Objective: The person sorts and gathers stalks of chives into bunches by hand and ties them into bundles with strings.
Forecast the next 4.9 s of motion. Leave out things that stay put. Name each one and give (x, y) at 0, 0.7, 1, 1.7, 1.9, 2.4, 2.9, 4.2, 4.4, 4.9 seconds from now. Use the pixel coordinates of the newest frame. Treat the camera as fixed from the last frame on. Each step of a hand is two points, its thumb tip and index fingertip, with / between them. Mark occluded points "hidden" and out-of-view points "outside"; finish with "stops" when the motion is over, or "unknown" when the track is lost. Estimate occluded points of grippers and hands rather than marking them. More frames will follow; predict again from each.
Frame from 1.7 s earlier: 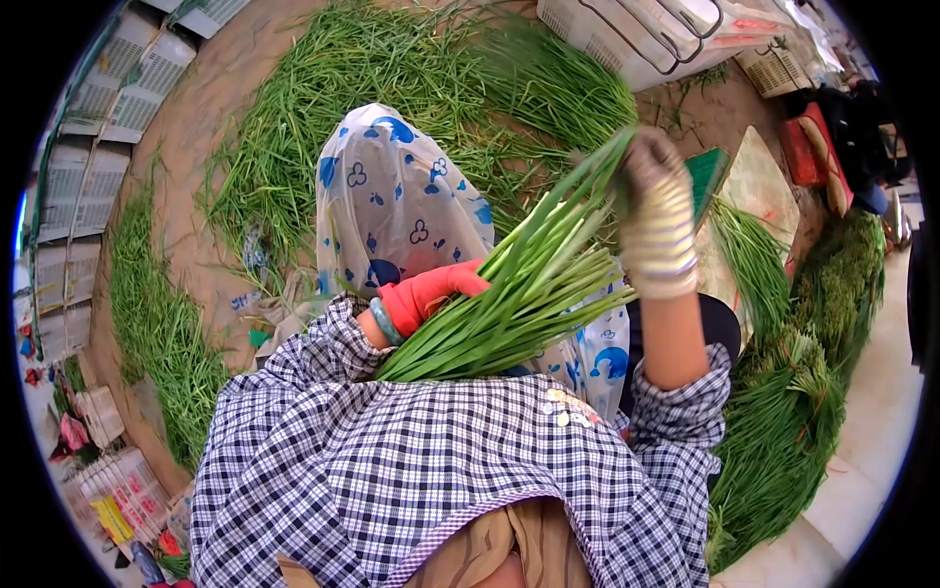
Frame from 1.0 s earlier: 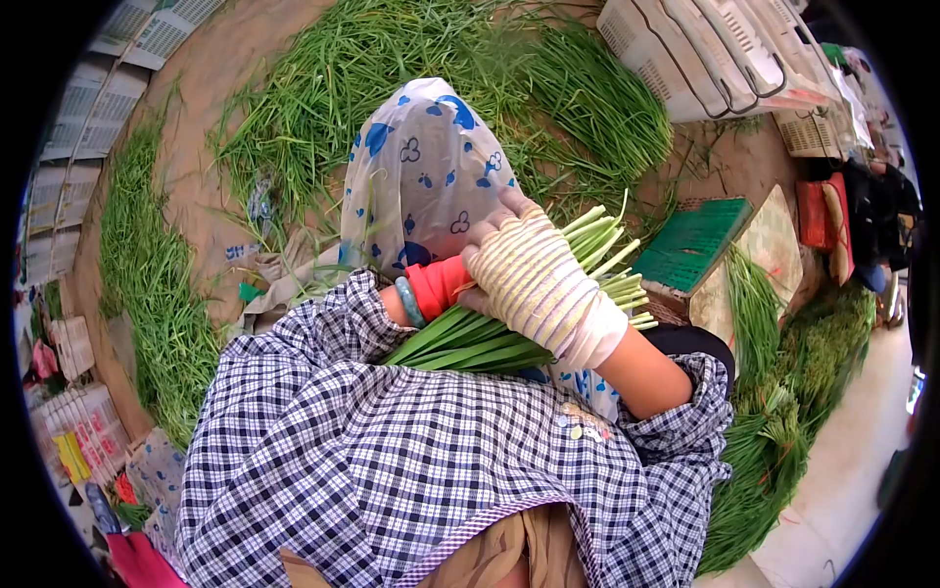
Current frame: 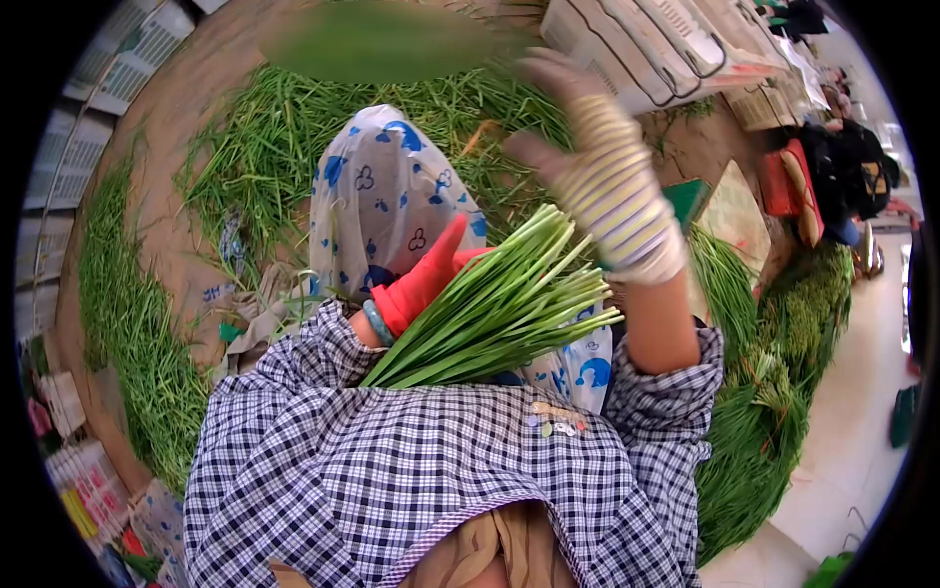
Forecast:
bunch of green chives: (496, 309) (506, 311) (508, 316) (515, 320) (504, 316) (731, 237) (708, 230) (542, 194) (502, 204) (429, 210)
left hand: (464, 225)/(523, 251) (482, 278)/(521, 258) (482, 279)/(519, 254) (542, 300)/(556, 272) (558, 264)/(555, 260) (470, 211)/(495, 184) (577, 150)/(561, 192) (464, 166)/(534, 155) (397, 231)/(451, 208) (331, 360)/(363, 335)
right hand: (514, 138)/(521, 98) (599, 183)/(603, 180) (678, 146)/(671, 141) (609, 274)/(571, 220) (622, 223)/(587, 166) (866, 300)/(869, 285) (864, 290)/(869, 268) (400, 254)/(383, 260) (396, 247)/(370, 241) (305, 380)/(269, 311)

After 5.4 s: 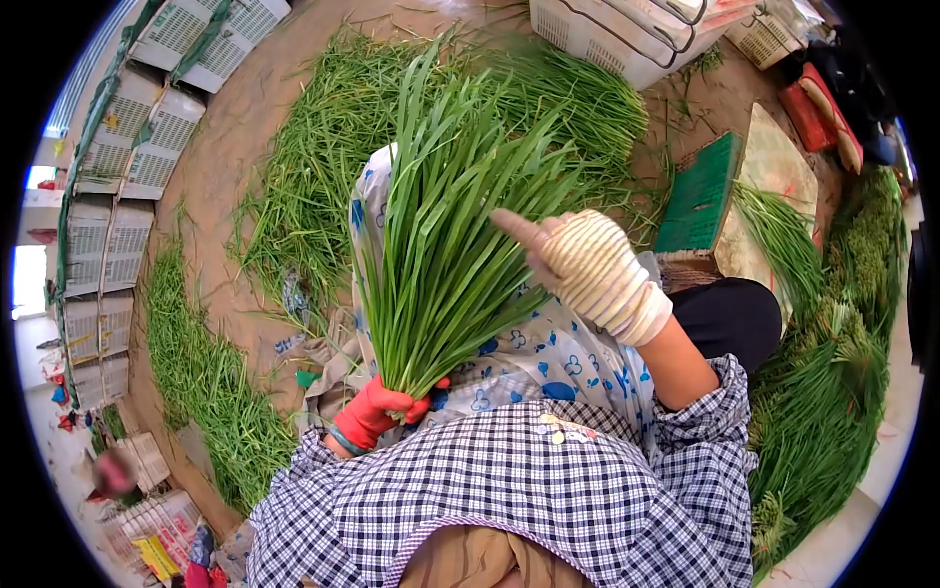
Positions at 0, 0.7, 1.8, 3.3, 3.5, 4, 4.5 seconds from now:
bunch of green chives: (448, 250) (445, 246) (507, 231) (781, 243) (771, 234) (775, 222) (785, 224)
left hand: (408, 401)/(440, 380) (414, 413)/(442, 388) (424, 418)/(440, 391) (752, 213)/(742, 210) (661, 186)/(653, 188) (586, 138)/(609, 114) (573, 144)/(605, 118)
right hand: (537, 256)/(515, 230) (516, 180)/(510, 165) (403, 360)/(366, 343) (786, 225)/(786, 185) (783, 224)/(783, 180) (779, 208)/(794, 152) (730, 190)/(733, 132)

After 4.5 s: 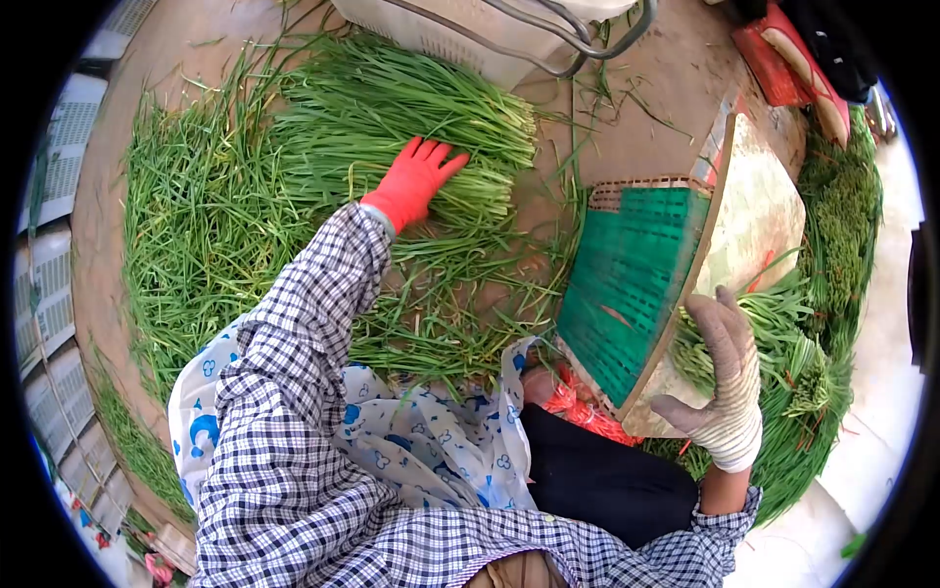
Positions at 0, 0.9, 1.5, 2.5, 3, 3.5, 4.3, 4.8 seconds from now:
thick bunch of green chives: (426, 176) (393, 139) (88, 369) (427, 371) (432, 388) (397, 544) (387, 540) (395, 485)
left hand: (423, 210)/(465, 155) (387, 174)/(398, 102) (125, 392)/(70, 149) (387, 335)/(460, 316) (479, 376)/(519, 364) (425, 568)/(443, 541) (413, 543)/(409, 516) (407, 523)/(407, 505)
right hand: (655, 402)/(697, 310) (414, 166)/(460, 105) unknown

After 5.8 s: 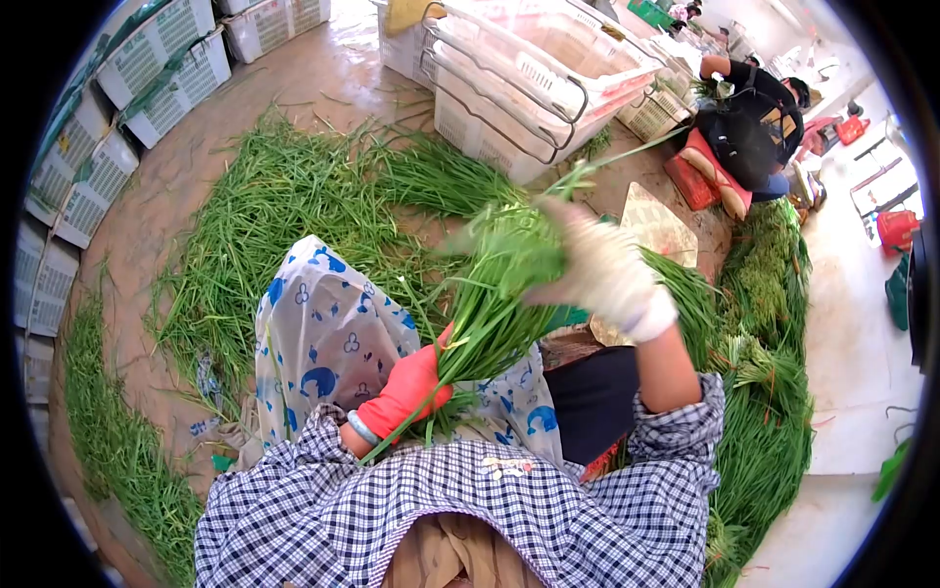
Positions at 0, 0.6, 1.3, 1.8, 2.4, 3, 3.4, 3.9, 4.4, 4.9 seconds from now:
thick bunch of green chives: (496, 301) (507, 299) (521, 353) (477, 297) (411, 360) (428, 366) (388, 362) (366, 332) (378, 339) (374, 354)
left hand: (446, 377)/(453, 336) (452, 378)/(456, 318) (450, 391)/(476, 339) (421, 417)/(446, 367) (365, 457)/(386, 419) (357, 455)/(379, 420) (348, 455)/(369, 420) (334, 451)/(355, 422) (350, 457)/(357, 409) (354, 458)/(359, 414)
right hand: (543, 281)/(547, 202) (624, 177)/(621, 170) (509, 300)/(516, 291) (551, 168)/(533, 156) (479, 324)/(450, 241) (487, 326)/(462, 303) (564, 250)/(544, 231) (534, 249)/(527, 236) (506, 273)/(492, 278) (444, 275)/(441, 271)

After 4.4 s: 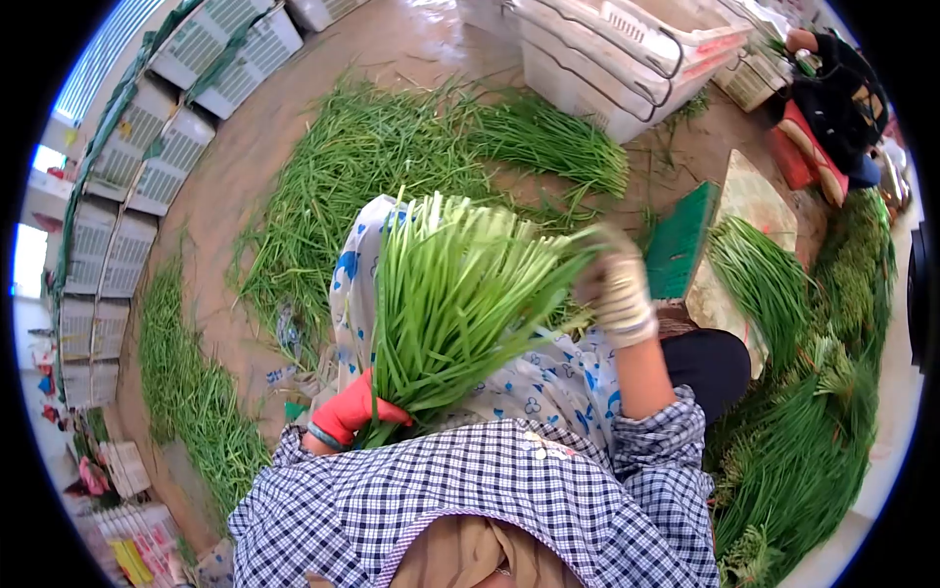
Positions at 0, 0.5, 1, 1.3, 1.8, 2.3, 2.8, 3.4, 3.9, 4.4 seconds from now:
thick bunch of green chives: (455, 301) (450, 317) (461, 314) (458, 311) (455, 309) (459, 331) (446, 299) (437, 297) stops
left hand: (411, 423)/(427, 374) (417, 424)/(429, 378) (433, 420)/(446, 372) (419, 418)/(433, 370) (415, 419)/(432, 374) (429, 422)/(442, 378) (401, 415)/(423, 383) (408, 410)/(428, 380) (387, 407)/(431, 357) (388, 406)/(421, 389)
right hand: (598, 240)/(583, 244) (531, 236)/(529, 231) (490, 273)/(483, 261) (708, 204)/(684, 204) (568, 226)/(564, 199) (468, 288)/(466, 274) (624, 276)/(626, 235) (498, 334)/(506, 326) (603, 313)/(618, 251) (634, 255)/(612, 260)

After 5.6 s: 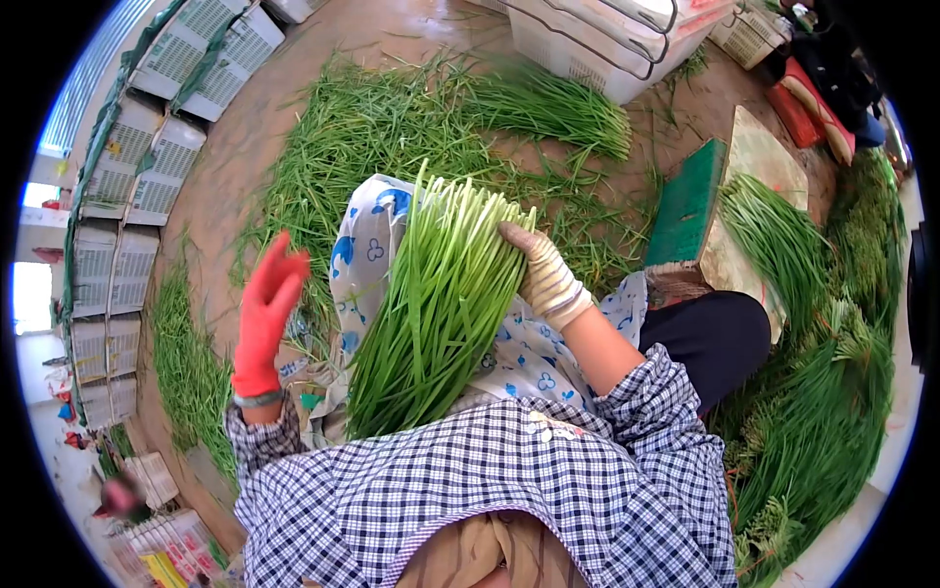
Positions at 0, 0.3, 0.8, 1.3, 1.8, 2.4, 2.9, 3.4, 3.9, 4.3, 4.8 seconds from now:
thick bunch of green chives: (438, 301) (437, 300) (449, 306) (452, 303) (459, 308) (687, 147) (376, 296) (516, 320) (499, 308) (497, 306) (488, 299)
left hand: (314, 292)/(303, 245) (466, 240)/(443, 162) (495, 246)/(490, 168) (485, 238)/(490, 165) (508, 252)/(504, 159) (144, 63)/(122, 66) (204, 155)/(275, 47) (513, 297)/(531, 250) (446, 319)/(491, 315) (440, 321)/(479, 315) (444, 333)/(477, 287)
right hand: (504, 222)/(481, 222) (500, 225)/(488, 219) (515, 221)/(501, 212) (520, 216)/(510, 212) (508, 220)/(514, 213) (781, 84)/(793, 69) (443, 132)/(435, 102) (588, 267)/(577, 232) (557, 295)/(573, 255) (678, 206)/(675, 174) (591, 183)/(594, 164)

